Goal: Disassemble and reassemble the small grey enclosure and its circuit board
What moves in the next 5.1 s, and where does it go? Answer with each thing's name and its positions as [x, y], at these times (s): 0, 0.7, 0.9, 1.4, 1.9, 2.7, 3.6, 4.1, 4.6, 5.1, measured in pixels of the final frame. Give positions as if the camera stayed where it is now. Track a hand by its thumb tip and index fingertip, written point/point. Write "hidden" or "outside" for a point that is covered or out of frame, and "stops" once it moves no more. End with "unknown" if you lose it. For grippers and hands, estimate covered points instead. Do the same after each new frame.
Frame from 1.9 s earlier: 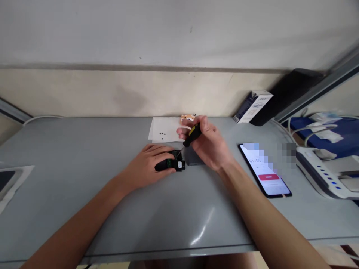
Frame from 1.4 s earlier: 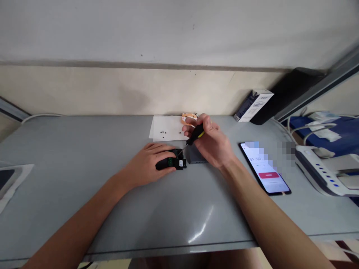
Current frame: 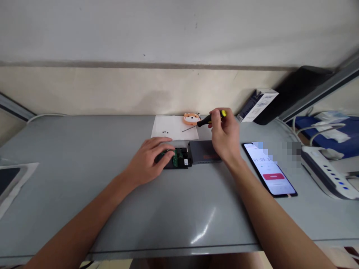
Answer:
black and yellow screwdriver: [206, 120] [200, 126] [198, 125] [194, 129] [190, 132] [172, 125] [176, 127] [178, 128] stops
left hand: [171, 152]/[174, 152] [166, 145]/[167, 144] [165, 144]/[166, 146] [154, 145]/[161, 143] [156, 147]/[164, 150] [157, 149]/[164, 152] stops
right hand: [214, 109]/[210, 117] [212, 106]/[203, 122] [210, 108]/[201, 123] [203, 113]/[197, 125] [196, 116]/[194, 128] [158, 113]/[173, 122] [187, 101]/[172, 119] [193, 100]/[171, 115] [195, 99]/[179, 115] [190, 101]/[176, 114]

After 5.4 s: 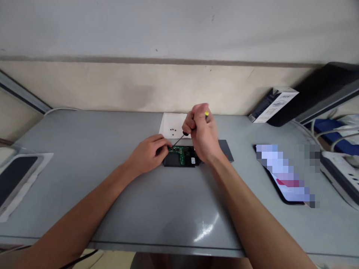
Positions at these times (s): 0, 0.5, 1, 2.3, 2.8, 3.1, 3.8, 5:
black and yellow screwdriver: [189, 130] [190, 127] [195, 122] [191, 124] [185, 125] [196, 122] [191, 120] [222, 120]
left hand: [166, 145]/[172, 148] [165, 146]/[172, 149] [165, 148]/[172, 151] [167, 146]/[172, 149] [168, 146]/[172, 150] [168, 144]/[172, 149] [167, 144]/[172, 148] [171, 153]/[173, 145]
right hand: [205, 95]/[195, 114] [203, 95]/[193, 113] [208, 94]/[191, 109] [201, 96]/[189, 108] [191, 100]/[182, 111] [193, 97]/[193, 114] [209, 90]/[185, 102] [202, 120]/[197, 112]

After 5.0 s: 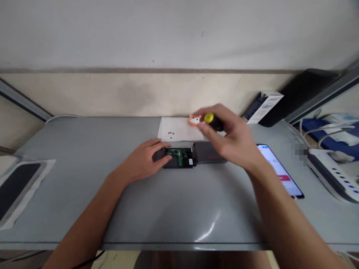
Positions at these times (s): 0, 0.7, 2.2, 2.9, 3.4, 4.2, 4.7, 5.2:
black and yellow screwdriver: [213, 122] [196, 158] [199, 130] [201, 135] [202, 135] [204, 129] [199, 131] [218, 129]
enclosure base with green circuit board: [179, 157] [171, 156] [183, 155] [183, 155] [184, 156] [184, 155] stops
grey vented enclosure cover: [209, 152] [188, 159] [185, 148] stops
left hand: [170, 153]/[171, 145] [171, 167]/[171, 144] [172, 152]/[170, 143] [171, 151]/[169, 142] [172, 151]/[170, 147] [172, 151]/[169, 152] [173, 149]/[175, 149] [175, 145]/[180, 144]
right hand: [196, 122]/[192, 115] [194, 169]/[182, 153] [205, 117]/[199, 128] [207, 119]/[202, 130] [208, 121]/[204, 130] [211, 117]/[204, 129] [204, 118]/[199, 129] [224, 117]/[222, 125]

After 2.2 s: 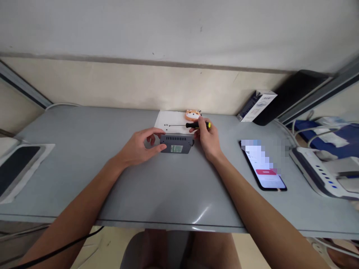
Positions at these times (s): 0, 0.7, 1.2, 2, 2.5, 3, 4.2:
black and yellow screwdriver: [194, 126] [194, 130] [195, 130] [197, 125] [193, 127] [211, 126] [189, 124]
left hand: [166, 144]/[165, 137] [164, 143]/[163, 134] [165, 143]/[163, 139] [166, 143]/[162, 144] [167, 142]/[168, 141] [169, 138]/[174, 137] [173, 142]/[182, 141]
right hand: [199, 114]/[194, 125] [201, 115]/[196, 126] [201, 117]/[198, 126] [204, 114]/[198, 125] [197, 114]/[193, 125] [217, 114]/[215, 122] [190, 118]/[189, 124]

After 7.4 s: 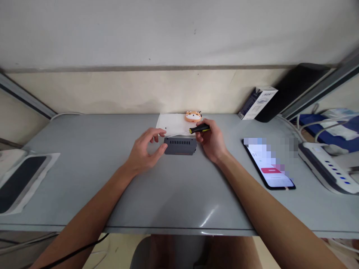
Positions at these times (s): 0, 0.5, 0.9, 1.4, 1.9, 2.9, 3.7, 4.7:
black and yellow screwdriver: [197, 129] [198, 129] [193, 125] [188, 127] [214, 126] [215, 125] [209, 148] [207, 152]
grey vented enclosure cover: [180, 146] [180, 145] [180, 146] [171, 144] [175, 146] [178, 145] [180, 143] [180, 147]
left hand: [164, 144]/[166, 136] [167, 146]/[167, 141] [168, 146]/[168, 143] [154, 138]/[157, 139] [176, 142]/[179, 140] [176, 145]/[182, 140] [169, 137]/[169, 136] [161, 135]/[166, 132]
right hand: [203, 118]/[199, 125] [204, 118]/[199, 125] [196, 116]/[195, 124] [190, 121]/[187, 126] [219, 117]/[220, 122] [221, 117]/[221, 121] [207, 136]/[216, 149] [204, 141]/[213, 155]

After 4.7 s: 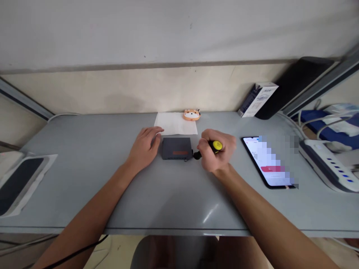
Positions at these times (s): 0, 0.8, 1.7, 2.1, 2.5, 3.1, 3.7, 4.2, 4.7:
black and yellow screwdriver: [204, 152] [190, 155] [207, 149] [210, 147] [207, 147] [208, 146] [211, 143] [214, 141] [216, 134]
left hand: [159, 134]/[164, 131] [158, 137]/[164, 137] [178, 155]/[184, 154] [179, 157]/[185, 155] [179, 158]/[185, 156] [180, 158]/[185, 156] [184, 163]/[186, 159] [187, 166]/[187, 162] [168, 134]/[170, 137]
right hand: [201, 141]/[211, 155] [190, 143]/[194, 158] [208, 135]/[215, 150] [211, 133]/[217, 147] [208, 133]/[213, 145] [209, 132]/[212, 144] [212, 130]/[214, 141] [218, 125]/[215, 138] [224, 120]/[220, 128]

